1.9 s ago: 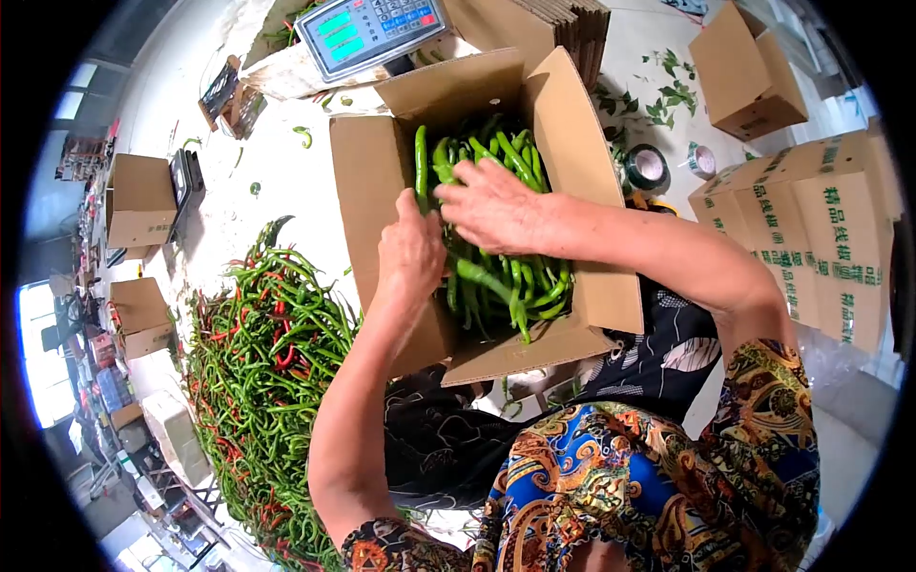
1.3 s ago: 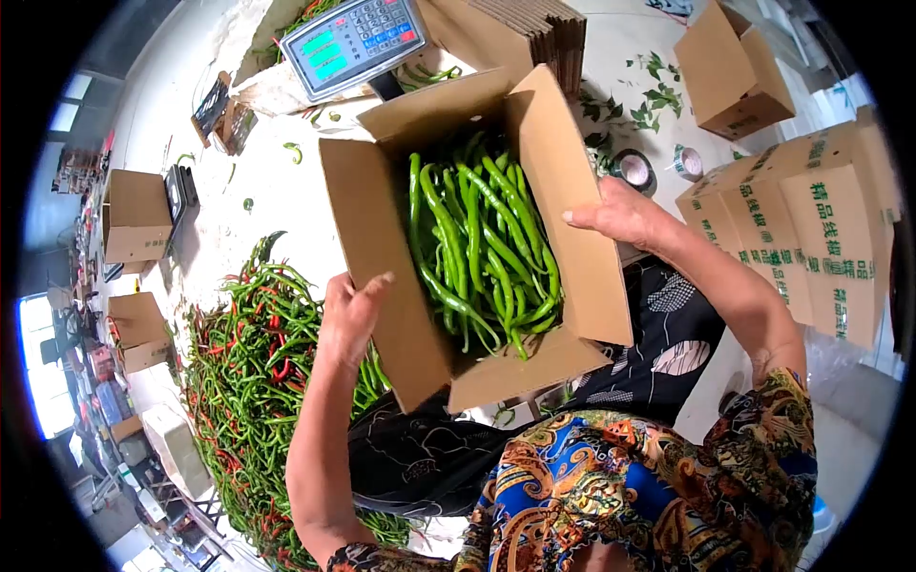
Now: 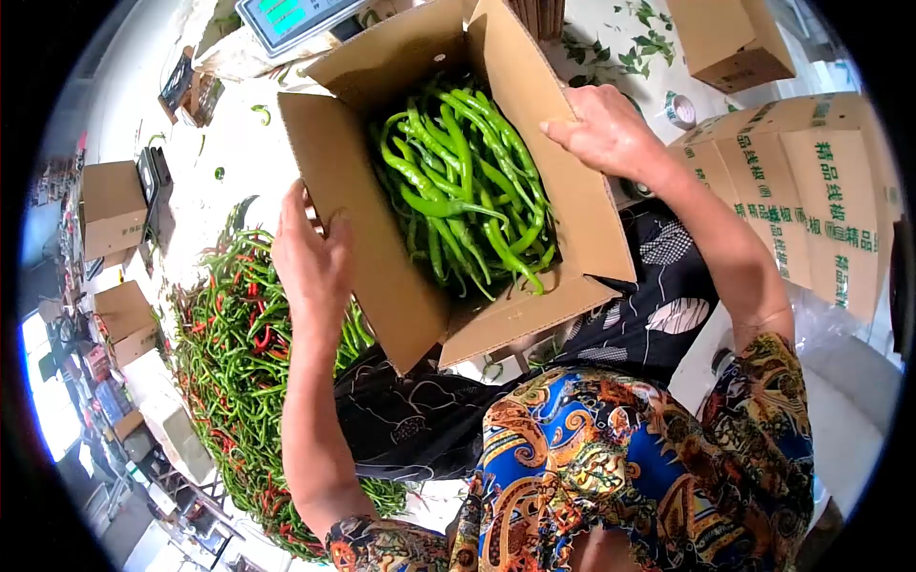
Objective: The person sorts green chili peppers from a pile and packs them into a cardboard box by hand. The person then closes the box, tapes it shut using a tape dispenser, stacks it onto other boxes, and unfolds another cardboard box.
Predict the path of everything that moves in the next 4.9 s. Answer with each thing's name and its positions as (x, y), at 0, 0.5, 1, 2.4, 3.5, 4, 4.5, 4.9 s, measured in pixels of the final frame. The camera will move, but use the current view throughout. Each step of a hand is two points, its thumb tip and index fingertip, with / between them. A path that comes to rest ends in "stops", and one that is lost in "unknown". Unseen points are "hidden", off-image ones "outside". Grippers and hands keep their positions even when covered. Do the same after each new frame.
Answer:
left hand: (341, 216)/(314, 179) (453, 247)/(466, 233) (446, 273)/(454, 266) (533, 264)/(514, 267) (504, 268)/(501, 251) (482, 238)/(485, 224) (459, 217)/(474, 200) (455, 206)/(470, 167)
right hand: (545, 124)/(557, 106) (548, 268)/(535, 262) (544, 269)/(525, 255) (558, 228)/(551, 213) (534, 158)/(550, 143) (538, 205)/(523, 177) (543, 200)/(512, 164) (523, 195)/(510, 181)

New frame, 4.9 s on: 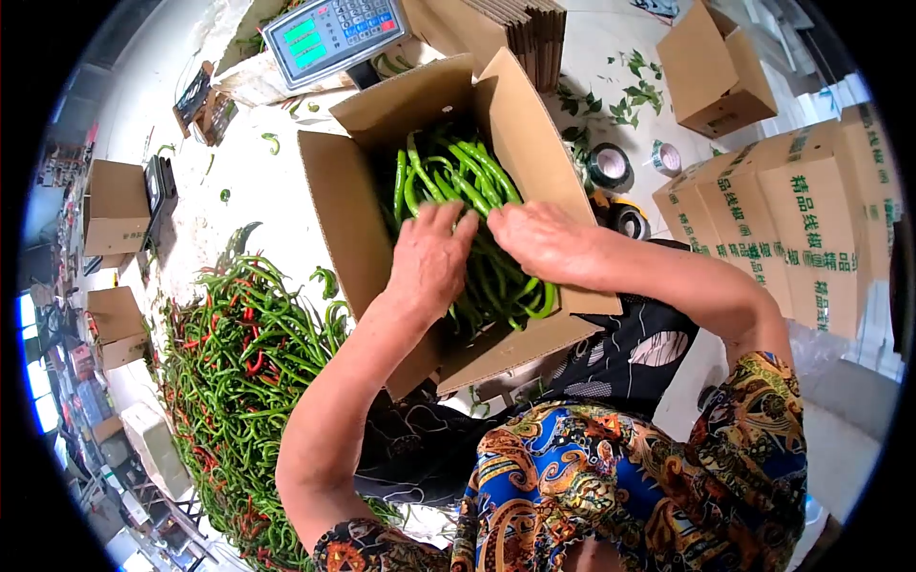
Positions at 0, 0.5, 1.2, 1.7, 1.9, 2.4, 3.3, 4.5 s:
cardboard box: (458, 222) (465, 227) (455, 236) (455, 241) (456, 242) (454, 246) (452, 228) (439, 243)
bunch of green chili peppers: (472, 222) (467, 225) (470, 240) (485, 251) stops
left hand: (453, 247)/(468, 212) (421, 187)/(420, 138) (446, 190)/(432, 164) (469, 203)/(446, 162) (472, 203)/(448, 163) (474, 199)/(450, 162) (475, 200)/(452, 168) (367, 165)/(360, 140)
right hand: (515, 240)/(504, 227) (481, 254)/(473, 221) (475, 303)/(462, 226) (557, 365)/(550, 353) (555, 354)/(544, 348) (511, 320)/(506, 314) (494, 313)/(488, 279) (468, 248)/(459, 192)

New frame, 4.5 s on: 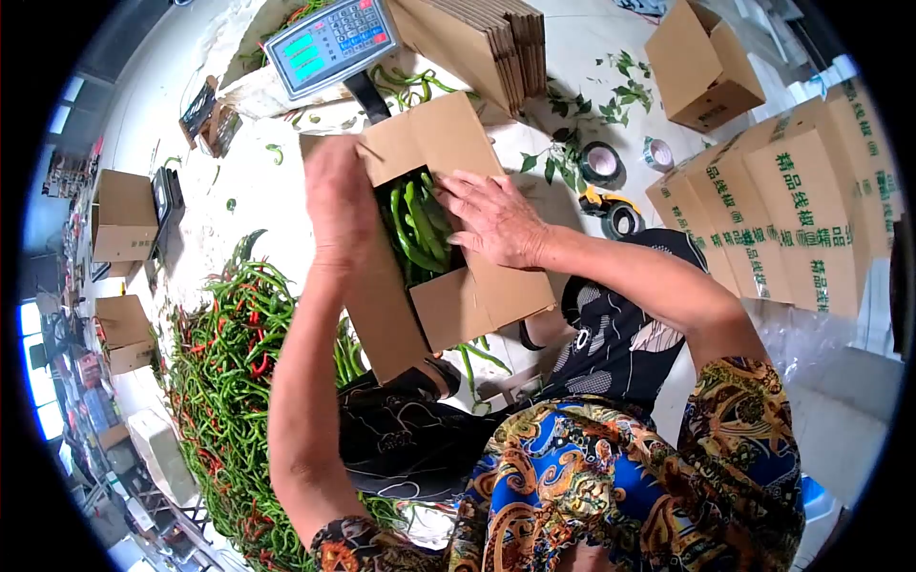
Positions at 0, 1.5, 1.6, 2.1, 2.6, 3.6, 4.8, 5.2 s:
cardboard box: (429, 236) (463, 217) (463, 218) (463, 216) (451, 223) (451, 223) (462, 223) (460, 221)
yellow tape dispenser: (613, 213) (613, 213) (613, 213) (600, 221) (595, 137) (404, 191) (390, 204) (378, 195)
left hand: (359, 162)/(353, 141) (422, 135)/(415, 105) (421, 132)/(413, 104) (419, 131)/(414, 102) (459, 116)/(451, 108) (381, 194)/(395, 209) (407, 257)/(411, 267) (392, 220)/(395, 214)
right hand: (457, 240)/(446, 187) (622, 184)/(621, 172) (634, 200)/(634, 186) (606, 240)/(615, 227) (591, 196)/(606, 145) (490, 217)/(472, 157) (472, 201)/(438, 161) (470, 204)/(440, 161)

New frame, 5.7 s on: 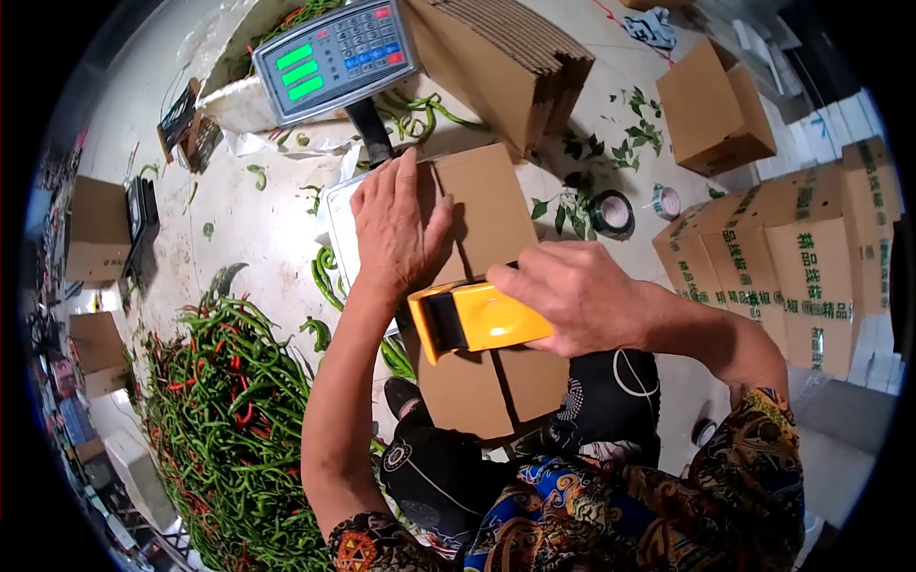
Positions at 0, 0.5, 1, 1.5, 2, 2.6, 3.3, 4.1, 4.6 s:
cardboard box: (475, 293) (485, 287) (476, 299) (465, 298) (479, 285) (407, 302) (417, 290) (442, 299) (402, 312)
yellow tape dispenser: (479, 317) (478, 305) (584, 274) (574, 268) (568, 271) (356, 294) (543, 275) (451, 291) (418, 298)
left hand: (445, 200)/(414, 149) (446, 191)/(435, 158) (451, 188)/(444, 173) (372, 242)/(406, 235) (423, 283)/(445, 289) (341, 277)/(340, 256) (330, 263)/(343, 267) (347, 270)/(368, 257) (326, 259)/(321, 253)
right hand: (519, 334)/(500, 276) (520, 319)/(504, 262) (618, 289)/(604, 241) (591, 286)/(582, 252) (597, 294)/(584, 240) (391, 311)/(381, 264) (561, 300)/(551, 258) (499, 301)/(492, 258) (459, 320)/(450, 262)

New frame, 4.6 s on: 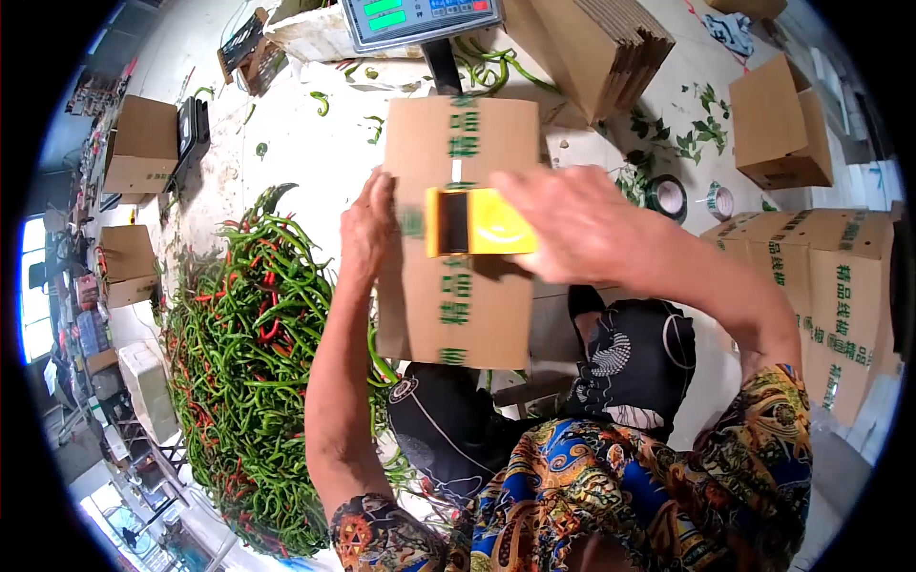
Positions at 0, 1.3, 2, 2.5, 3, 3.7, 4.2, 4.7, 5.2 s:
cardboard box: (458, 236) (442, 233) (527, 233) (537, 240) (463, 215) (504, 225) (516, 248) (511, 230) (511, 230)
yellow tape dispenser: (479, 222) (562, 235) (655, 216) (650, 236) (635, 203) (670, 232) (646, 217) (557, 234) (514, 253)
left hand: (388, 177)/(381, 174) (377, 174)/(393, 204) (556, 199)/(538, 139) (449, 292)/(472, 292) (332, 235)/(345, 231) (374, 161)/(375, 147) (381, 190)/(379, 178) (428, 225)/(473, 212) (453, 240)/(462, 251)
right hand: (516, 250)/(517, 193) (587, 252)/(583, 229) (669, 218)/(642, 198) (663, 229)/(639, 225) (653, 216)/(613, 184) (693, 238)/(657, 199) (646, 211)/(629, 189) (575, 281)/(576, 209) (541, 291)/(540, 230)

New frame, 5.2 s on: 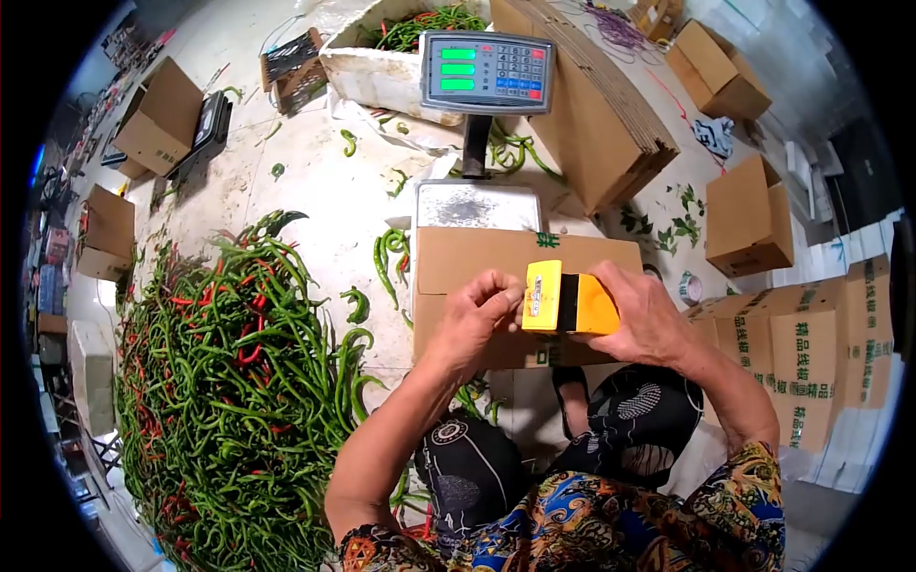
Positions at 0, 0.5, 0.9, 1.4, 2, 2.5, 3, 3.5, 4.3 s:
cardboard box: (522, 297) (522, 297) (522, 297) (522, 297) (508, 299) (514, 299) (525, 296) (559, 297) (563, 295)
yellow tape dispenser: (570, 300) (541, 309) (525, 292) (490, 290) (494, 293) (510, 294) (509, 289) (680, 301) (631, 322)
left hand: (518, 285)/(522, 296) (467, 289)/(468, 297) (323, 282)/(325, 288) (380, 291)/(385, 299) (416, 287)/(414, 293) (410, 253)/(418, 255) (447, 228)/(419, 211) (445, 225)/(424, 206) (433, 225)/(425, 202)
right hand: (586, 333)/(595, 283) (567, 346)/(575, 292) (551, 323)/(557, 269) (515, 314)/(517, 269) (510, 318)/(507, 271) (529, 318)/(525, 272) (541, 316)/(541, 267) (687, 318)/(696, 284) (629, 339)/(643, 305)

